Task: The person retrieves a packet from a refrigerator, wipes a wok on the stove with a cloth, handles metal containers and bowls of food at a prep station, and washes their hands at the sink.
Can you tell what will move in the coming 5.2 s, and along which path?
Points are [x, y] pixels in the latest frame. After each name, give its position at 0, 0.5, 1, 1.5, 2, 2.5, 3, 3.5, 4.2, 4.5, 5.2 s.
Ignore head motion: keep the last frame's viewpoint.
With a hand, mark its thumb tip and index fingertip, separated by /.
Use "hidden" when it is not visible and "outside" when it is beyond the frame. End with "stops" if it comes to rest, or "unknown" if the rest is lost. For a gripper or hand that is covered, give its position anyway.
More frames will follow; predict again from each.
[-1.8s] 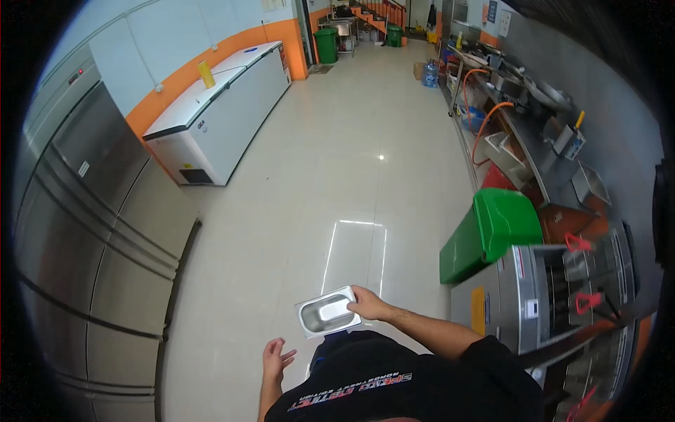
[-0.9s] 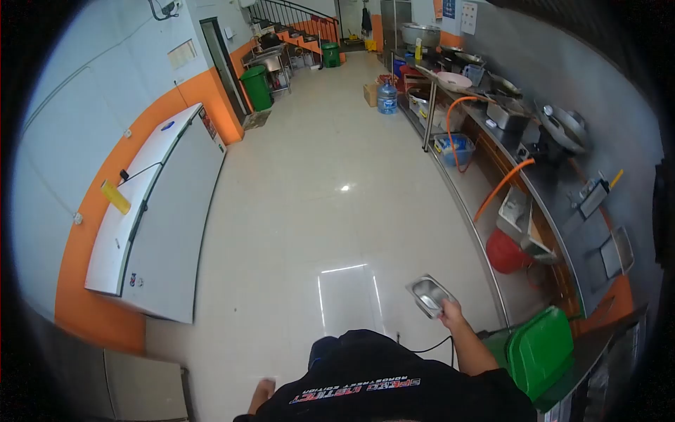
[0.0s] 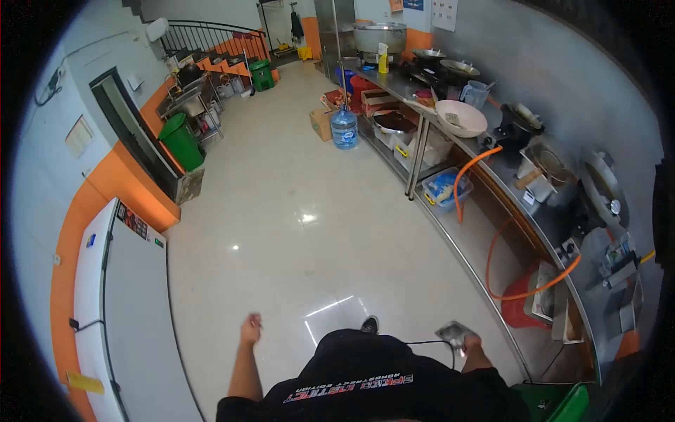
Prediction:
small rectangular steel pan: [457, 337] [379, 182] [377, 124] [388, 89] [399, 75] stops
maroon cloth: [424, 94] [424, 94] [424, 94] [424, 94] [424, 94] [424, 94] [424, 94] [424, 94] [415, 88] stops
clear plastic packet of brown food: [427, 103] [427, 103] [427, 103] [427, 103] [427, 103] [421, 84] [434, 89] [427, 81] stops
left hand: [257, 313]/[259, 313] [276, 271]/[277, 276] [292, 110]/[293, 112] [307, 136]/[306, 138] [329, 92]/[330, 92] [333, 102]/[334, 103] [338, 102]/[337, 105] unknown
right hand: [464, 334]/[463, 333] [384, 174]/[385, 173] [382, 114]/[383, 114] [389, 80]/[392, 81] [415, 77]/[422, 76] [428, 67]/[429, 68] [432, 80]/[436, 81] [423, 74]/[427, 73] [404, 82]/[406, 81] [410, 84]/[412, 84] [411, 88]/[411, 89]

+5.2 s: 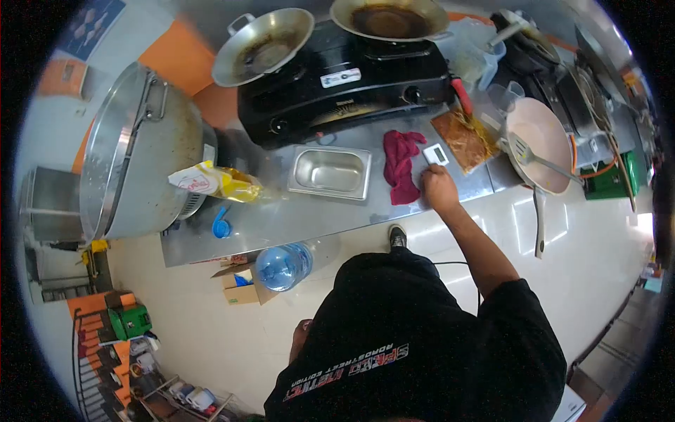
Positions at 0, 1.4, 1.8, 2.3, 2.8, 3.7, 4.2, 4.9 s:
small rectangular steel pan: [330, 172] [330, 172] [330, 172] [330, 172] [330, 171] [289, 227] [281, 236] [282, 232]
maroon cloth: [402, 165] [402, 165] [402, 165] [395, 172] [357, 134] [319, 150] [321, 145] [320, 174]
right hand: [428, 177]/[427, 178] [336, 127]/[326, 123] [319, 140]/[308, 138] [386, 159]/[388, 140] [351, 124]/[355, 112] [302, 163]/[296, 146] [277, 159]/[284, 143] [307, 174]/[302, 168]

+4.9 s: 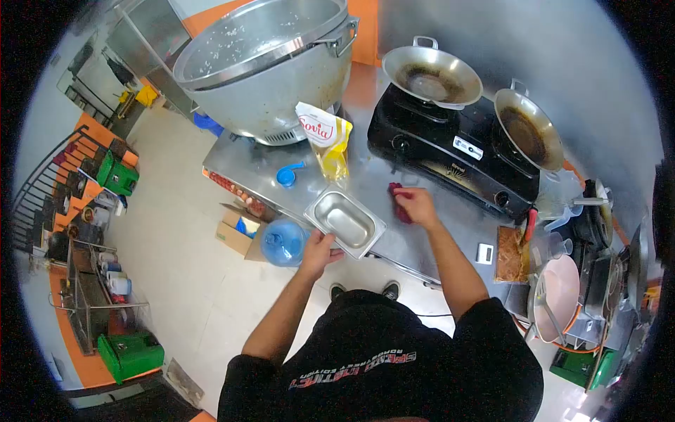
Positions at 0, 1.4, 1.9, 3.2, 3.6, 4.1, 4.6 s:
maroon cloth: [401, 203] [379, 187] [397, 311] [109, 223] [70, 206] [54, 271] [93, 311]
left hand: [333, 231]/[332, 226] [296, 379]/[292, 380] [235, 390]/[243, 397] [124, 344]/[128, 345] [100, 335]/[102, 336] [83, 335]/[84, 337] [69, 309]/[68, 309]
right hand: [398, 196]/[397, 188] [384, 195]/[377, 189] [373, 294]/[372, 292] [103, 226]/[106, 219] [67, 203]/[69, 200] [54, 269]/[51, 268] [72, 263]/[71, 258]

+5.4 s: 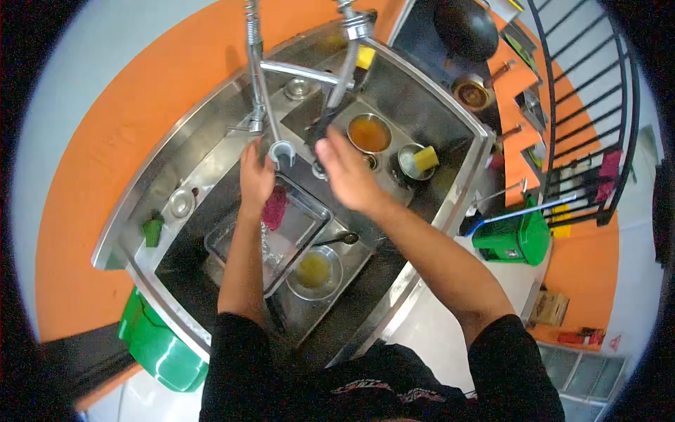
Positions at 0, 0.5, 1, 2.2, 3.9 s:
chrome swivel faucet: [301, 72] [302, 71] [270, 101] [258, 107] [258, 107]
left hand: [271, 154]/[261, 136] [234, 211]/[234, 205] [224, 213]/[225, 209] [265, 168]/[290, 158] [301, 168]/[303, 171]
right hand: [326, 142]/[331, 128] [294, 106]/[297, 111] [275, 112]/[276, 119] [234, 119]/[247, 134] [231, 213]/[240, 222]

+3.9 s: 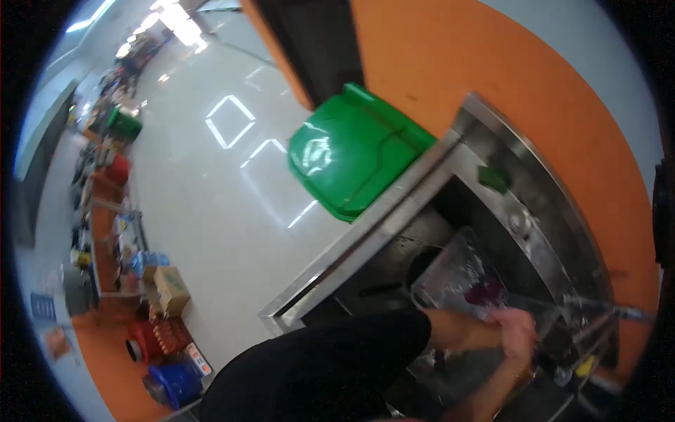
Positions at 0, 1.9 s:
right hand: [520, 304]/[510, 312] [469, 313]/[467, 320]

